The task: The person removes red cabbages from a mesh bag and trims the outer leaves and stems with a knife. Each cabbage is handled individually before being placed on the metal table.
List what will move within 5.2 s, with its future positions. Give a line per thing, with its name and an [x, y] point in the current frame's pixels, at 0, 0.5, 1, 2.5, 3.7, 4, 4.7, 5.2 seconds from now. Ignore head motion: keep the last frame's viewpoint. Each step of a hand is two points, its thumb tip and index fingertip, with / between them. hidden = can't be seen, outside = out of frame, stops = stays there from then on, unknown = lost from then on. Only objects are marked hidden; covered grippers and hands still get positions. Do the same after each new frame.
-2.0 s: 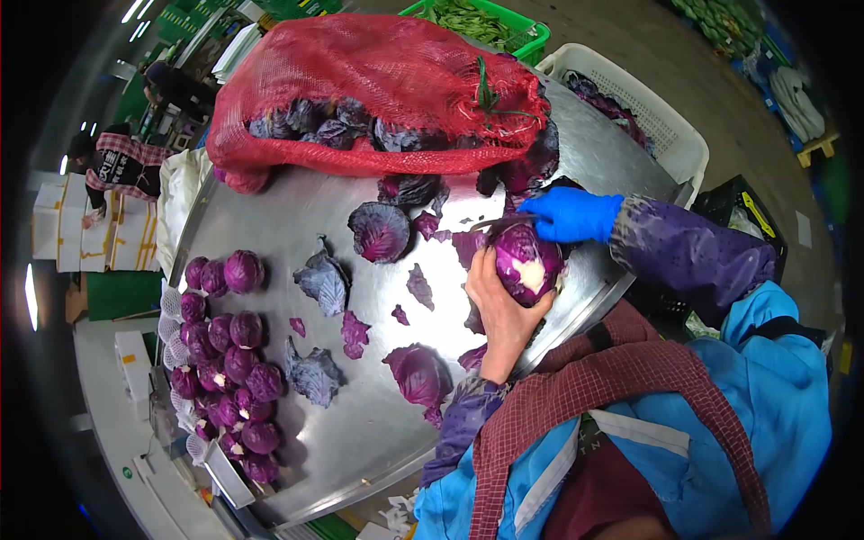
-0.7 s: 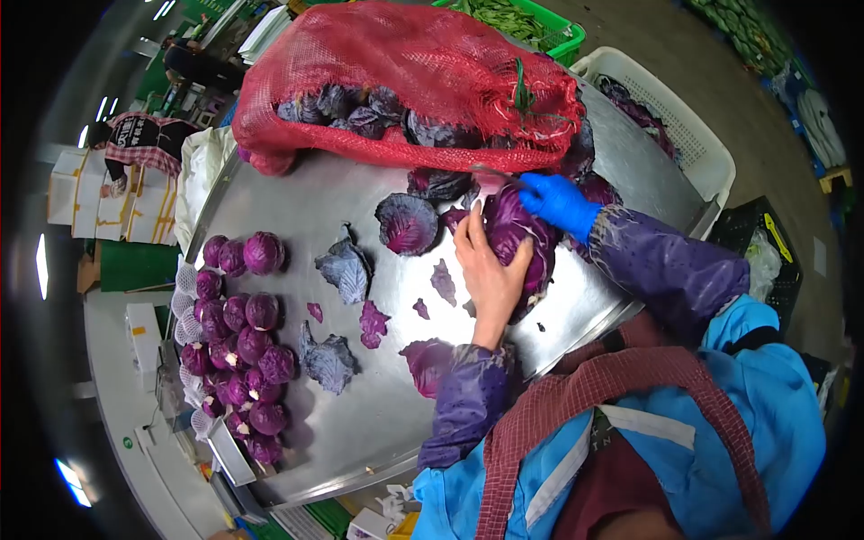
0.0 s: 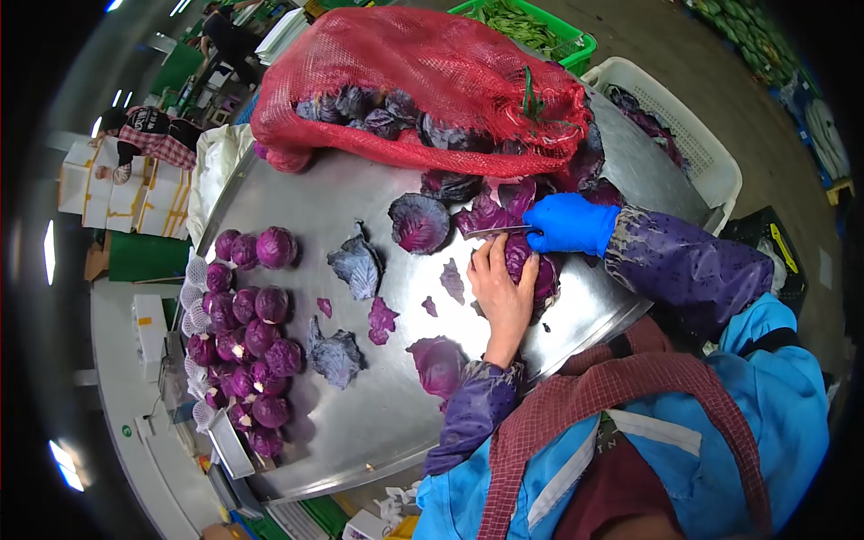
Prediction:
trimmed red cabbage: [522, 269] [504, 283] [512, 272] [491, 285] [513, 239] [518, 235] [513, 253] [510, 239]
small knife: [509, 229] [559, 184] [510, 251] [562, 141] [514, 220] [506, 203] [559, 177] [486, 239]
left hand: [532, 260]/[502, 237] [496, 282]/[468, 266] [513, 272]/[476, 249] [464, 283]/[486, 247] [539, 257]/[480, 225] [549, 240]/[488, 211] [538, 278]/[473, 249] [539, 249]/[477, 228]
right hand: [535, 242]/[537, 231] [558, 209]/[553, 192] [530, 260]/[540, 246] [575, 181]/[579, 183] [552, 244]/[527, 215] [541, 230]/[520, 202] [570, 202]/[566, 180] [532, 230]/[491, 231]

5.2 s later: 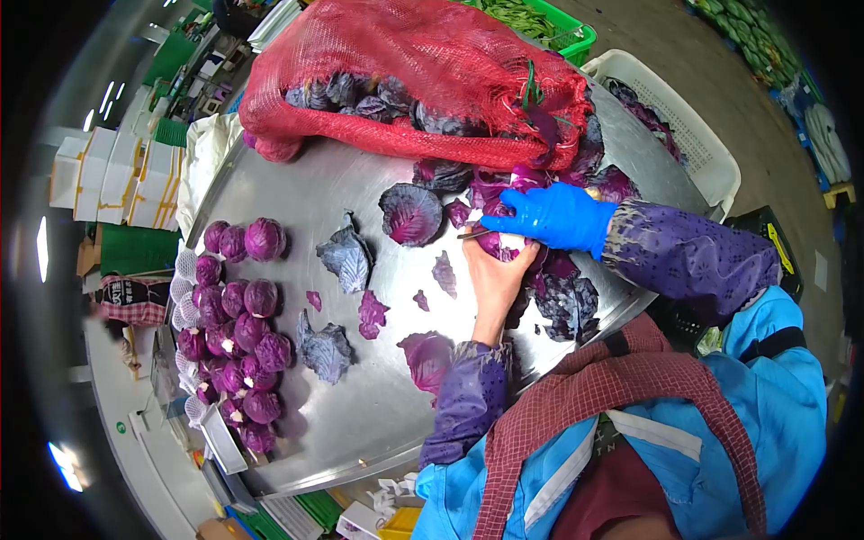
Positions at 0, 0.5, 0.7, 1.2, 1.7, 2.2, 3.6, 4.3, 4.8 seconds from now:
trimmed red cabbage: [505, 234] [514, 236] [520, 238] [515, 263] [512, 248] [522, 273] [511, 292] [485, 289] [488, 296]
small knife: [481, 234] [464, 206] [464, 208] [494, 184] [491, 197] [506, 175] [495, 243] [494, 244] [509, 219]
left hand: [535, 244]/[471, 221] [542, 255]/[470, 221] [547, 257]/[479, 214] [543, 292]/[489, 260] [520, 240]/[476, 220] [535, 289]/[486, 256] [521, 288]/[477, 268] [494, 290]/[441, 267] [497, 303]/[447, 274]
right hand: [528, 225]/[486, 225] [501, 236]/[486, 201] [488, 214]/[484, 196] [515, 223]/[505, 177] [507, 217]/[514, 212] [519, 206]/[527, 204] [526, 281]/[535, 258] [516, 286]/[503, 236] [535, 262]/[524, 242]

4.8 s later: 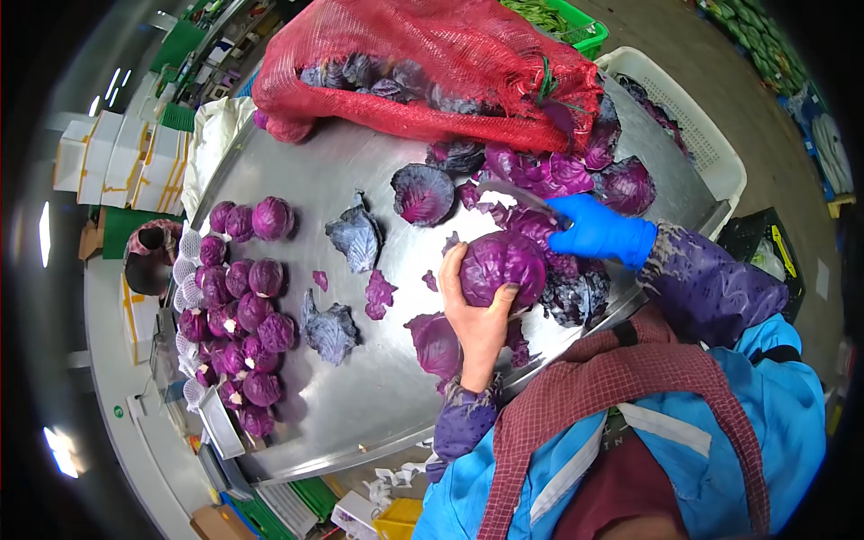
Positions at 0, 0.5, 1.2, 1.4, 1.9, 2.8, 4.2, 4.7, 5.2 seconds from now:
trimmed red cabbage: [502, 271] [471, 274] [505, 244] [515, 237] [515, 233] [532, 251] [531, 285] [531, 294] [534, 288]
small knife: [524, 197] [481, 230] [502, 201] [496, 207] [490, 205] [527, 180] [557, 182] hidden hidden
left hand: [511, 279]/[462, 248] [420, 279]/[451, 249] [535, 275]/[464, 232] [543, 258]/[472, 221] [541, 242]/[480, 217] [553, 264]/[489, 238] [549, 310]/[489, 262] [552, 323]/[487, 272] [545, 299]/[507, 265]
right hand: [549, 240]/[537, 221] [503, 270]/[477, 217] [518, 230]/[511, 210] [536, 232]/[512, 199] [531, 209]/[503, 196] [571, 211]/[548, 181] [570, 222]/[563, 204] [512, 240]/[512, 227] [556, 296]/[565, 281]

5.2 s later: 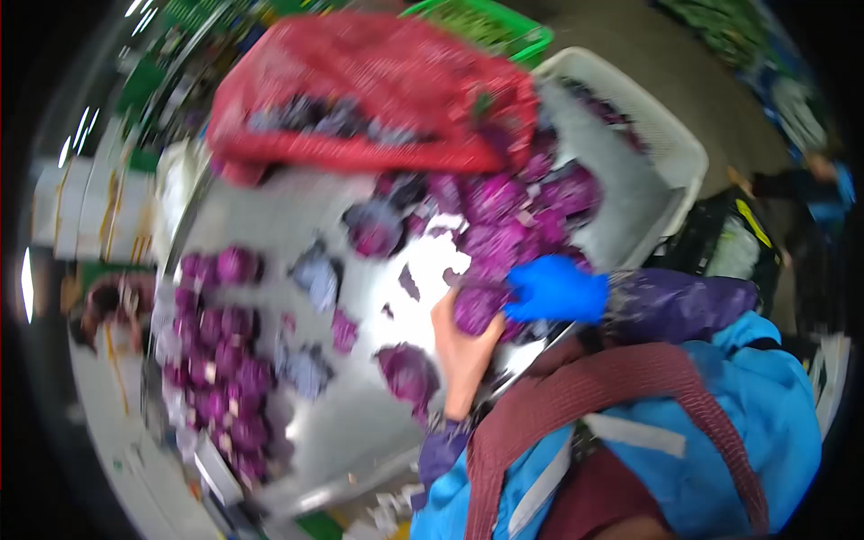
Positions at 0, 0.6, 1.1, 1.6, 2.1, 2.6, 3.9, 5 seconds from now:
trimmed red cabbage: [486, 308] [492, 274] [477, 269] [479, 290] [331, 329] [213, 328] hidden hidden
red cabbage with dusky outer leaves: [396, 132] [396, 132] [396, 132] [396, 132] [396, 132] [396, 132] [344, 177] [449, 244]
small knife: hidden hidden [546, 185] [503, 172] [445, 237] [444, 285] [512, 142] [458, 230]
left hand: [498, 317]/[457, 289] [517, 276]/[472, 248] [490, 271]/[445, 242] [431, 301]/[436, 252] [373, 328]/[308, 333] [193, 327]/[199, 318] [304, 202]/[320, 186] [470, 269]/[410, 234]
right hand: [509, 313]/[517, 296] [517, 283]/[524, 255] [560, 238]/[560, 238] [511, 227]/[501, 220] [458, 273]/[460, 262] [471, 311]/[454, 290] [528, 183]/[517, 168] [504, 229]/[479, 219]

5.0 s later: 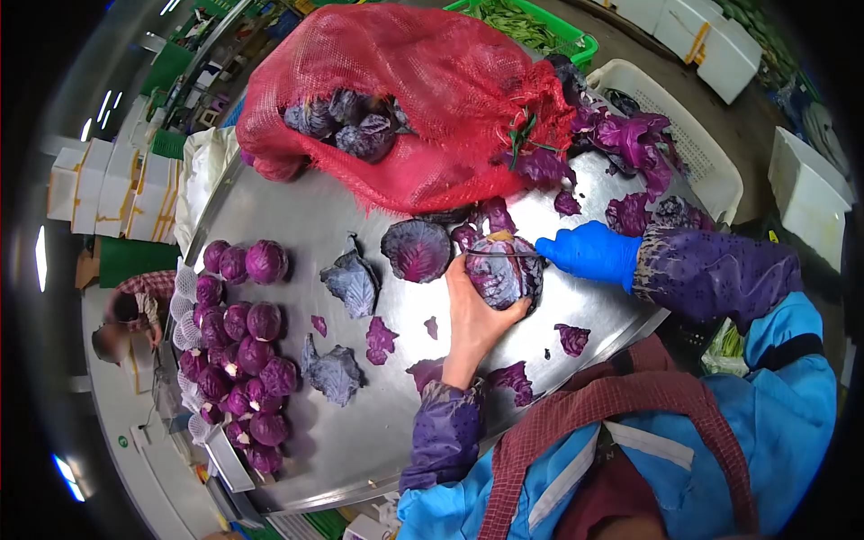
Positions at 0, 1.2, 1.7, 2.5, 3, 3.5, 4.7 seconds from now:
red cabbage with dusky outer leaves: [504, 271] [493, 295] [521, 289] [511, 282] [518, 278] [507, 291] [528, 274]
small knife: [510, 254] hidden [495, 209] [489, 253] [481, 213] [495, 242] [504, 224]
left hand: [522, 298]/[463, 256] [498, 316]/[450, 281] [529, 313]/[486, 262] [531, 299]/[465, 263] [536, 297]/[471, 260] [501, 315]/[454, 276] [548, 285]/[490, 254]
right hand: [558, 258]/[533, 245] [581, 223]/[565, 201] [520, 233]/[510, 210] [541, 272]/[508, 250] [506, 226]/[508, 214] [531, 275]/[509, 247] [526, 239]/[519, 222]

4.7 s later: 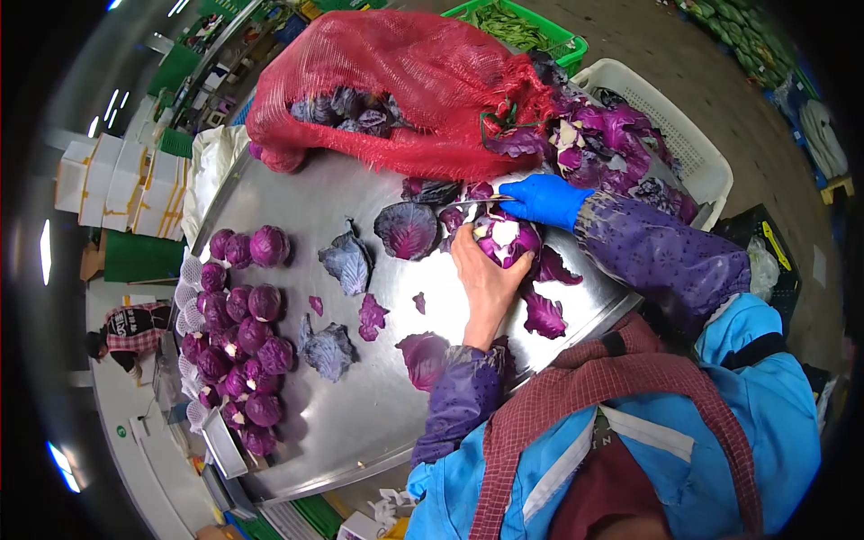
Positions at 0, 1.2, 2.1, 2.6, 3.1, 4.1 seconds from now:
red cabbage with dusky outer leaves: [505, 243] [503, 246] [512, 260] [495, 263] [509, 263] [506, 262]
small knife: [483, 200] [469, 214] [471, 227] [472, 235] [467, 234] [471, 205]
left hand: [525, 254]/[469, 225] [514, 263]/[462, 224] [529, 270]/[480, 236] [514, 269]/[452, 251] [525, 276]/[472, 252] [526, 278]/[471, 251]
right hand: [503, 211]/[498, 198] [510, 211]/[473, 208] [531, 215]/[529, 193] [520, 253]/[492, 229] [488, 236]/[473, 219] [511, 241]/[490, 197]

